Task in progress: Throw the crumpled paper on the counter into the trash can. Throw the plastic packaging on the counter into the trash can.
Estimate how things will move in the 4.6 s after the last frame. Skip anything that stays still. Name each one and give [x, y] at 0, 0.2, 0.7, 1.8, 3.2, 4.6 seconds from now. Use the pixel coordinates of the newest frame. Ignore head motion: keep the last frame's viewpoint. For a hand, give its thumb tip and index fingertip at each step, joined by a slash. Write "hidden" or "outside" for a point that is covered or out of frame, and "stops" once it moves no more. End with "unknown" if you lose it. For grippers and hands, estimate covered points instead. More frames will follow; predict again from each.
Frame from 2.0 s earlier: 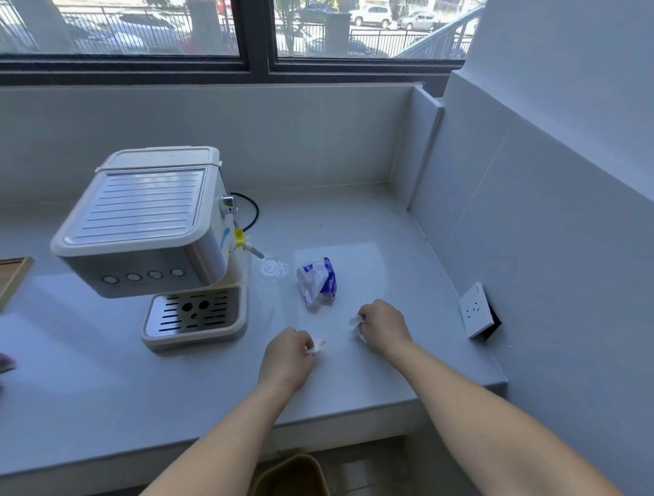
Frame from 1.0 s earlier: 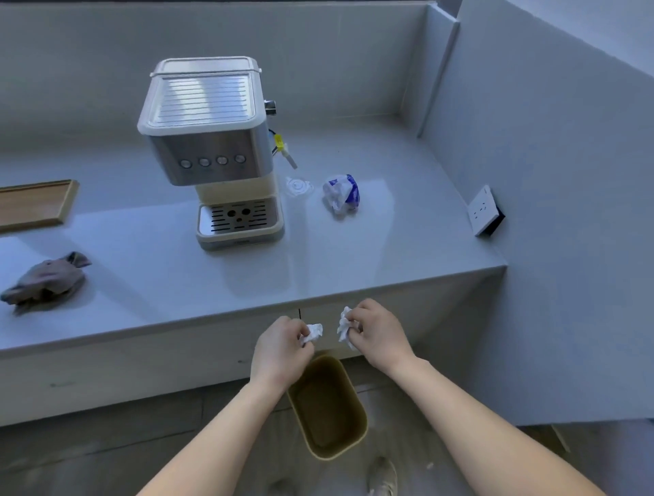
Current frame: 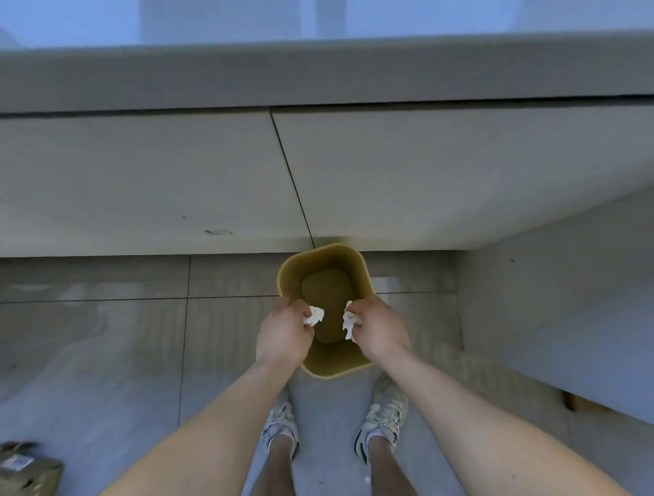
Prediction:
small crumpled white paper: [314, 316] [312, 313] [328, 298] stops
larger crumpled white paper: [350, 321] [348, 311] [346, 298] [346, 298] hidden hidden
left hand: [303, 323]/[307, 312] [310, 328]/[315, 306] [309, 323]/[312, 298] [244, 222]/[256, 133] outside outside
right hand: [358, 322]/[346, 312] [361, 321]/[346, 308] [353, 315]/[343, 299] [472, 242]/[429, 172] outside outside

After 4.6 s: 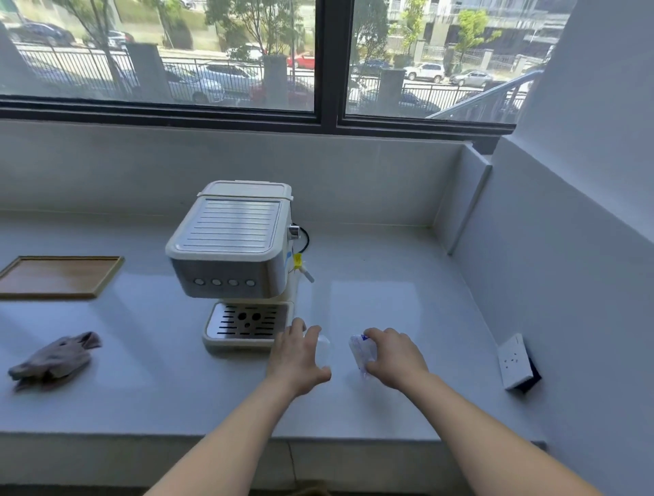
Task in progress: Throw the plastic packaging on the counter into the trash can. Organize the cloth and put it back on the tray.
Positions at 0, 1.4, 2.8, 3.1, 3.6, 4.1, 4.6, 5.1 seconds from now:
clear plastic lid: [321, 347] outside hidden hidden hidden hidden hidden hidden
blue and white plastic packaging: [362, 352] outside outside outside stops
left hand: [328, 367]/[318, 330] outside outside outside outside outside outside outside/[165, 474]
right hand: [371, 361]/[365, 336] outside outside outside outside outside outside/[310, 487] outside/[258, 436]

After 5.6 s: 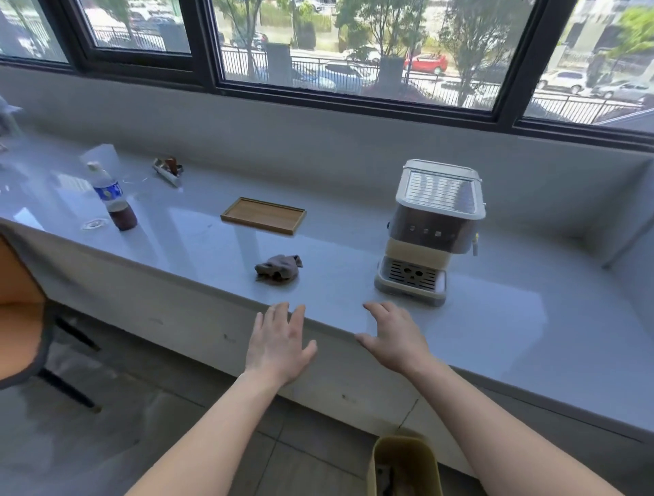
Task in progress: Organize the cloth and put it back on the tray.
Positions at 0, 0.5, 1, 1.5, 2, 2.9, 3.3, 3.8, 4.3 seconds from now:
gray cloth: [278, 268] [278, 268] [283, 267] [284, 277] [286, 281] [266, 216] [268, 213] [269, 222] [267, 216]
left hand: [313, 337]/[298, 303] [275, 290]/[264, 262] [274, 269]/[270, 245] [270, 280]/[279, 251] [268, 272]/[280, 262] [249, 204]/[259, 199] [252, 200]/[264, 195] [248, 209]/[264, 204] [249, 202]/[261, 193]
right hand: [358, 330]/[366, 300] [310, 291]/[317, 266] [291, 272]/[290, 246] [288, 282]/[287, 250] [287, 269]/[282, 261] [267, 211]/[270, 208] [265, 206]/[270, 204] [269, 215]/[273, 209] [272, 210]/[275, 200]

